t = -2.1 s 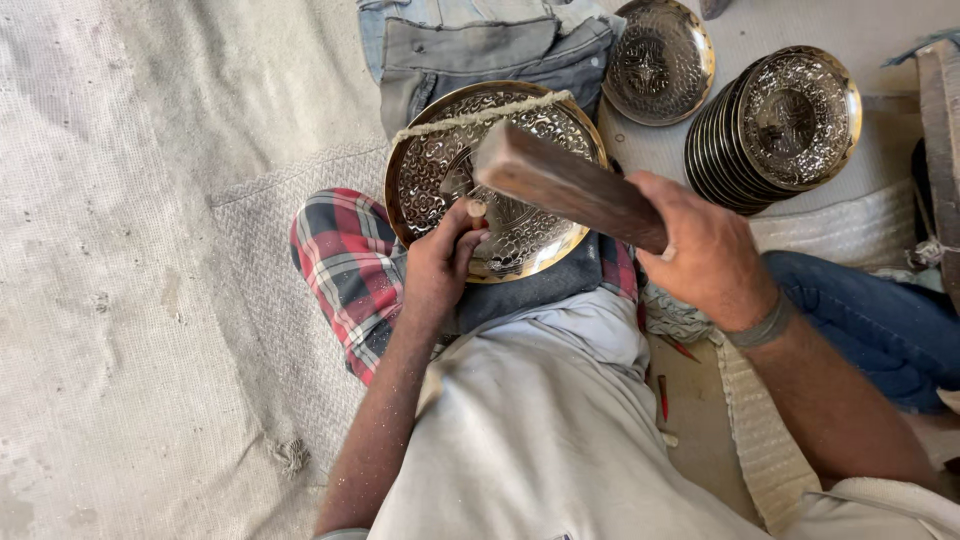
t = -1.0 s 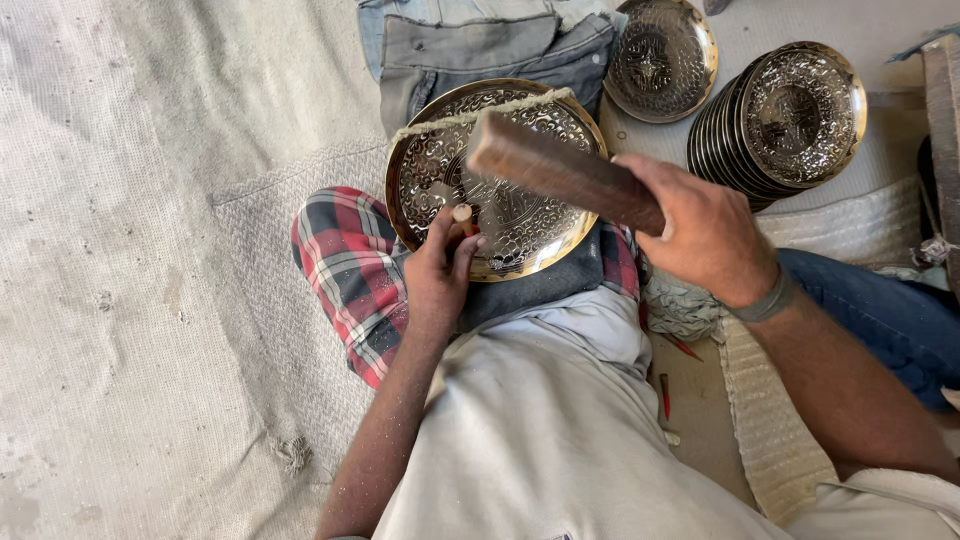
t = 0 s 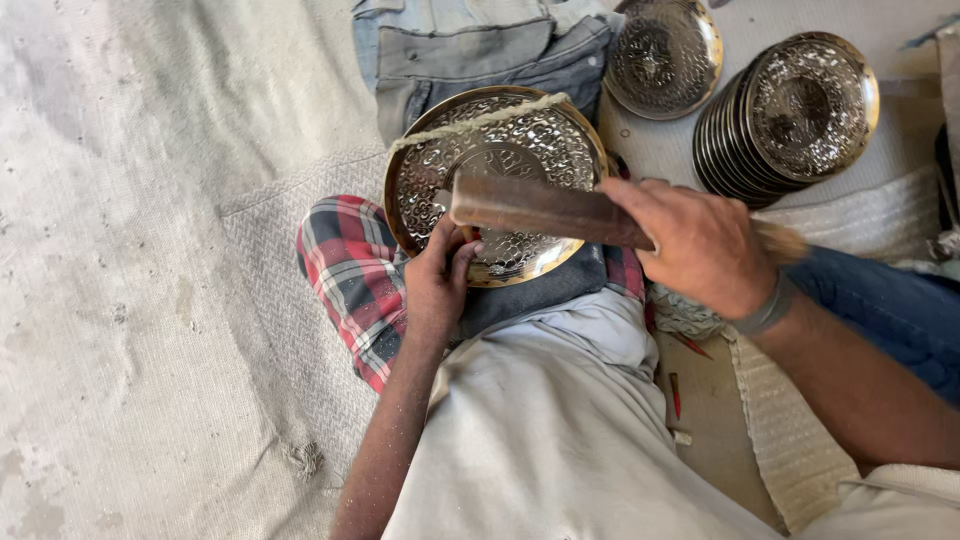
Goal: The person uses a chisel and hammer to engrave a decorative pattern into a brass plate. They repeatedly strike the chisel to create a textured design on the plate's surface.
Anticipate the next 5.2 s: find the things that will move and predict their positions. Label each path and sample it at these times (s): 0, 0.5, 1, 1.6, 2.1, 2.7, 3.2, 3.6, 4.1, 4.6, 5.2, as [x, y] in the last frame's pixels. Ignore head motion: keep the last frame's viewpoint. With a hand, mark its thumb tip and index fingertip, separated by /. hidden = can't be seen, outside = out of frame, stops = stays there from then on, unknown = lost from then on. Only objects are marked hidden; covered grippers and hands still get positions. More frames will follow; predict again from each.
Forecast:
wooden mallet bar: [607, 219] [611, 206] [617, 227] [616, 236] [630, 226] [614, 247] [629, 240] [609, 253] [600, 229] [614, 213] [626, 223]
orange-handled chisel: [466, 231] [468, 232] [474, 232] [501, 227] [501, 227] [504, 231] [505, 233] [497, 232] [476, 230] [476, 232] [519, 209]
left hand: [478, 246]/[460, 208] [476, 246]/[458, 214] [481, 248]/[469, 211] [498, 251]/[505, 205] [498, 252]/[506, 208] [500, 255]/[511, 214] [496, 253]/[513, 215] [490, 253]/[504, 212] [481, 253]/[472, 211] [482, 254]/[471, 214] [519, 233]/[516, 191]
right hand: [627, 232]/[608, 180] [625, 215]/[609, 168] [626, 257]/[627, 194] [632, 277]/[638, 219] [633, 284]/[645, 231] [626, 293]/[642, 239] [631, 288]/[647, 237] [630, 293]/[636, 239] [631, 263]/[622, 204] [640, 256]/[642, 188] [641, 276]/[660, 208]

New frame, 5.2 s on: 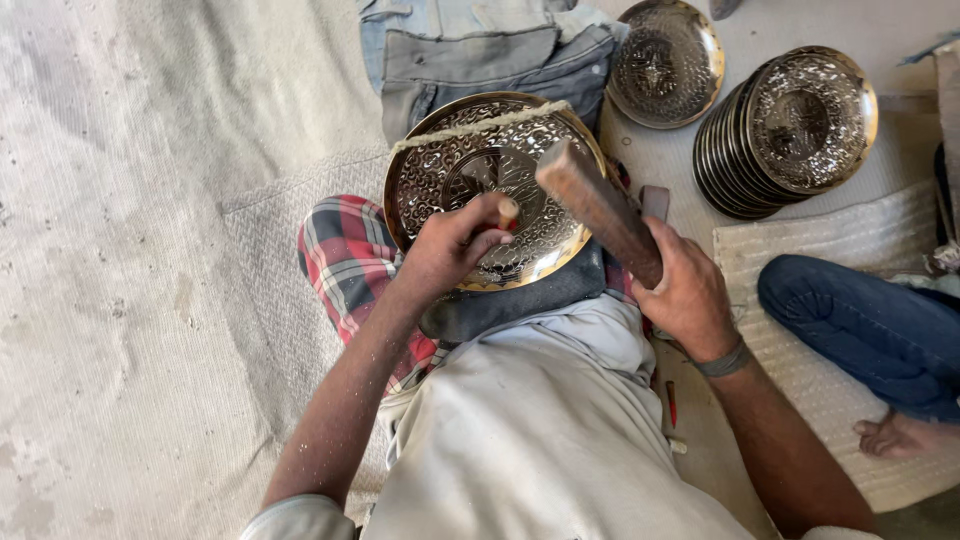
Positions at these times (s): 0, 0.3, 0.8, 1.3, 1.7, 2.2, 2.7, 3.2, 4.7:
wooden mallet bar: [615, 225] [653, 234] [633, 251] [658, 238] [638, 247] [655, 252] [679, 316] [661, 299] [648, 266]
orange-handled chisel: [507, 214] [513, 216] [513, 222] [515, 226] [516, 229] [504, 217] [453, 252] [453, 242] [504, 251]
left hand: [508, 238]/[504, 197] [508, 236]/[514, 200] [510, 241]/[521, 203] [510, 248]/[527, 210] [510, 248]/[529, 213] [496, 233]/[512, 201] [461, 279]/[453, 233] [473, 260]/[445, 226] [505, 272]/[504, 229]
right hand: [632, 278]/[647, 210] [623, 285]/[647, 233] [652, 290]/[658, 232] [648, 283]/[677, 228] [642, 287]/[666, 233] [649, 300]/[671, 251] [665, 314]/[649, 313] [645, 330]/[641, 299] [673, 294]/[651, 232]

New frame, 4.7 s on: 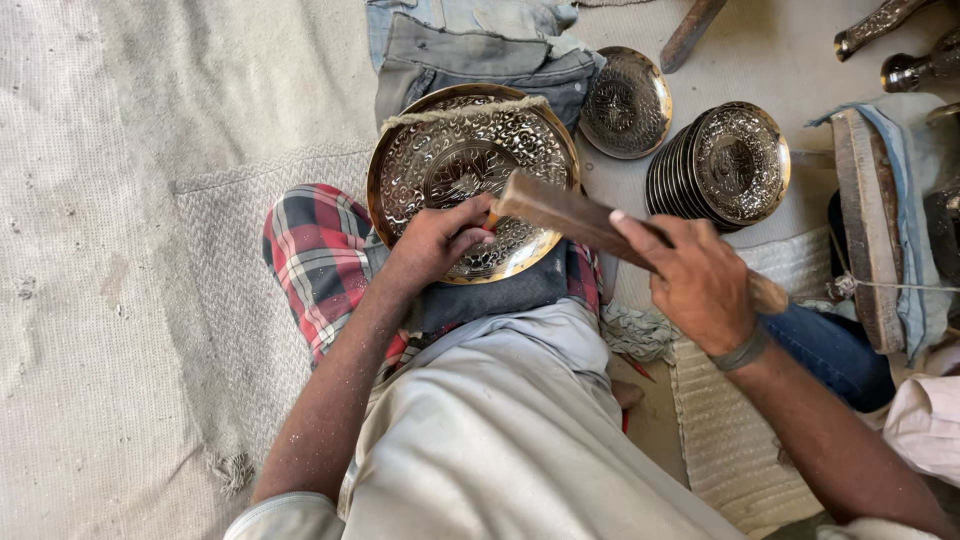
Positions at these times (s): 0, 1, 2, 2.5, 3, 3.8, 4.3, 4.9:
wooden mallet bar: [630, 240] [642, 222] [623, 225] [617, 236] [628, 222] [598, 198] [600, 166] [599, 185]
orange-handled chisel: [492, 219] [496, 219] [491, 224] [492, 223] [493, 223] [445, 221] [457, 227] [460, 227]
left hand: [491, 240]/[495, 197] [493, 244]/[500, 203] [490, 247]/[490, 205] [492, 247]/[491, 204] [493, 245]/[494, 203] [467, 230]/[441, 212] [468, 231]/[450, 220] [469, 231]/[448, 208]
right hand: [646, 272]/[640, 202] [648, 278]/[639, 212] [646, 256]/[624, 203] [645, 263]/[637, 191] [648, 276]/[631, 210] [612, 258]/[614, 177] [606, 187]/[545, 146] [622, 185]/[541, 169]

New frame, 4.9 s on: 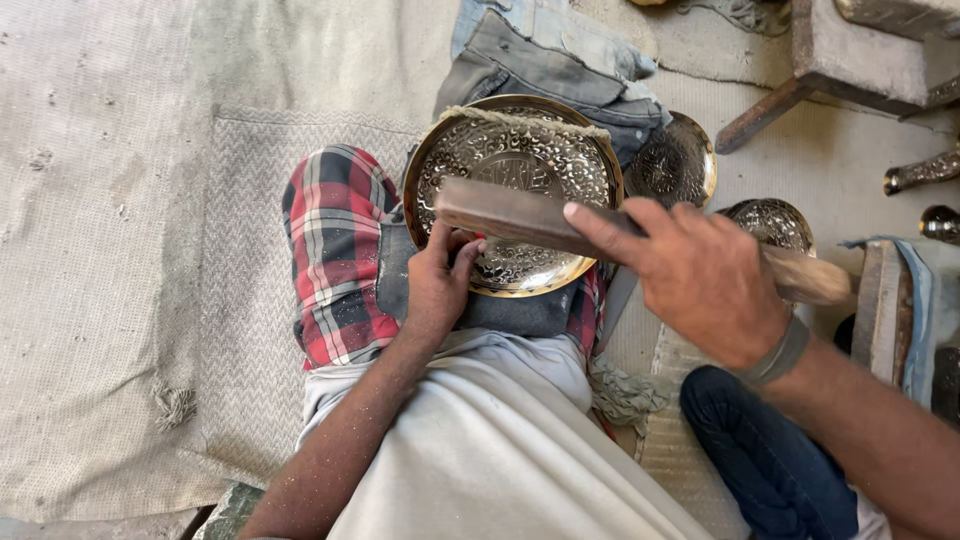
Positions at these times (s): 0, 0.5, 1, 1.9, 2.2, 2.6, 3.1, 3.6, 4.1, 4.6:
wooden mallet bar: [622, 240] [641, 230] [622, 191] [694, 329] [623, 328] [624, 323] [662, 330] [635, 310] [678, 288] [639, 292]
orange-handled chisel: [468, 237] [471, 226] [464, 220] [541, 243] [540, 247] [538, 249] [537, 251] [536, 242] [524, 235] [522, 232]
left hand: [476, 244]/[463, 215] [476, 240]/[464, 205] [480, 237]/[462, 210] [525, 260]/[557, 232] [525, 264]/[555, 236] [526, 270]/[561, 239] [523, 266]/[558, 240] [522, 260]/[551, 231] [513, 260]/[531, 221] [513, 254]/[533, 220]
right hand: [643, 247]/[572, 205] [642, 237]/[593, 187] [645, 213]/[590, 159] [622, 352]/[693, 312] [627, 359]/[681, 315] [628, 366]/[667, 310] [629, 362]/[672, 308] [636, 348]/[693, 301] [623, 327]/[685, 272] [641, 343]/[660, 278]

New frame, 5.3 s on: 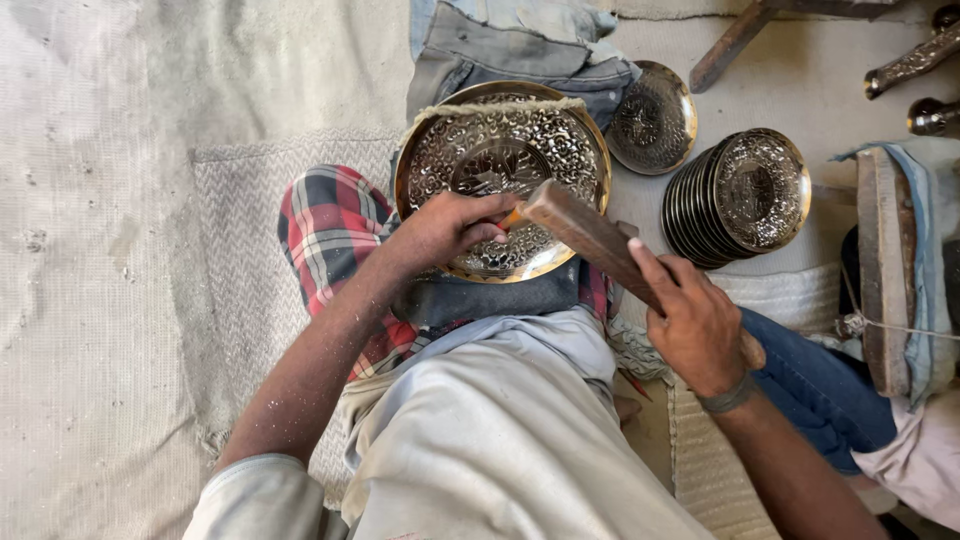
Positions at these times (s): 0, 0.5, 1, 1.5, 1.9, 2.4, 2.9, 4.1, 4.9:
wooden mallet bar: [630, 267] [630, 226] [615, 210] [617, 223] [630, 236] [611, 229] [587, 208] [602, 207] [659, 197]
orange-handled chisel: [510, 219] [463, 224] [472, 229] [475, 228] [475, 235] [470, 233] [456, 234] [462, 242] [457, 210]
left hand: [505, 242]/[521, 203] [476, 244]/[454, 212] [478, 248]/[464, 216] [480, 248]/[469, 217] [478, 250]/[469, 216] [474, 249]/[465, 221] [475, 250]/[449, 225] [476, 249]/[454, 223] [475, 227]/[456, 198]
right hand: [650, 307]/[649, 239] [620, 280]/[650, 205] [632, 225]/[586, 184] [634, 249]/[605, 178] [647, 259]/[597, 194] [638, 247]/[582, 197] [610, 235]/[571, 176] [628, 208]/[566, 168] [639, 255]/[663, 196]

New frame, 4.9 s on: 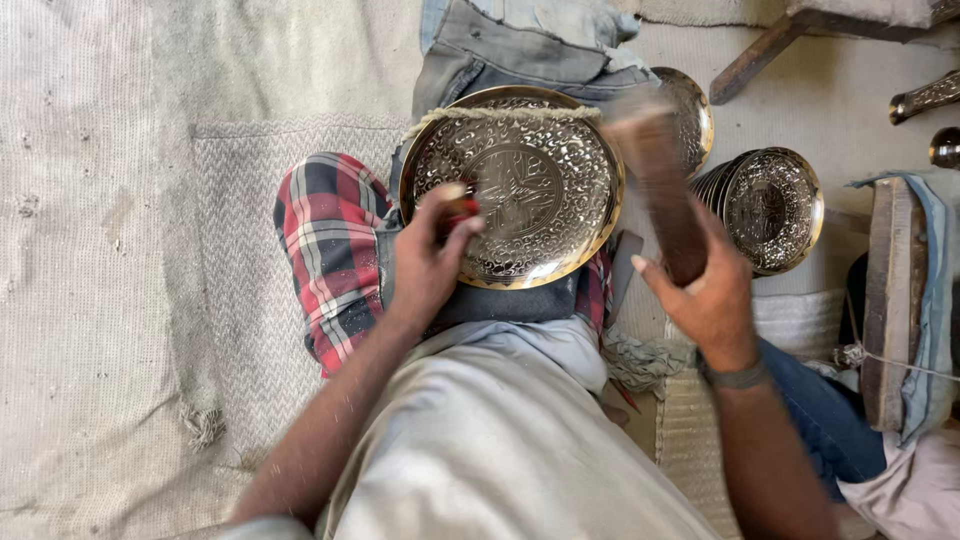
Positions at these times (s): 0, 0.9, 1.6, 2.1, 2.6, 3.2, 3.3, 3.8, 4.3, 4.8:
wooden mallet bar: [670, 210] [613, 327] [656, 329] [632, 324] [674, 332] [656, 314] [660, 300] [638, 187] [620, 192] [651, 227]
orange-handled chisel: [461, 204] [559, 281] [560, 266] [556, 267] [552, 271] [528, 206] [472, 207] [480, 219] [480, 217] [484, 236]
left hand: [478, 223]/[460, 191] [537, 290]/[582, 278] [543, 279]/[579, 260] [541, 280]/[580, 265] [536, 281]/[573, 268] [528, 228]/[531, 184] [491, 226]/[464, 189] [493, 235]/[475, 206] stops
right hand: [643, 267]/[675, 209] [610, 358]/[637, 330] [633, 352]/[664, 322] [638, 349]/[665, 318] [631, 349]/[662, 322] [619, 347]/[654, 315] [617, 336]/[658, 298] [630, 235]/[627, 167] [663, 223]/[629, 158] [656, 225]/[625, 183]

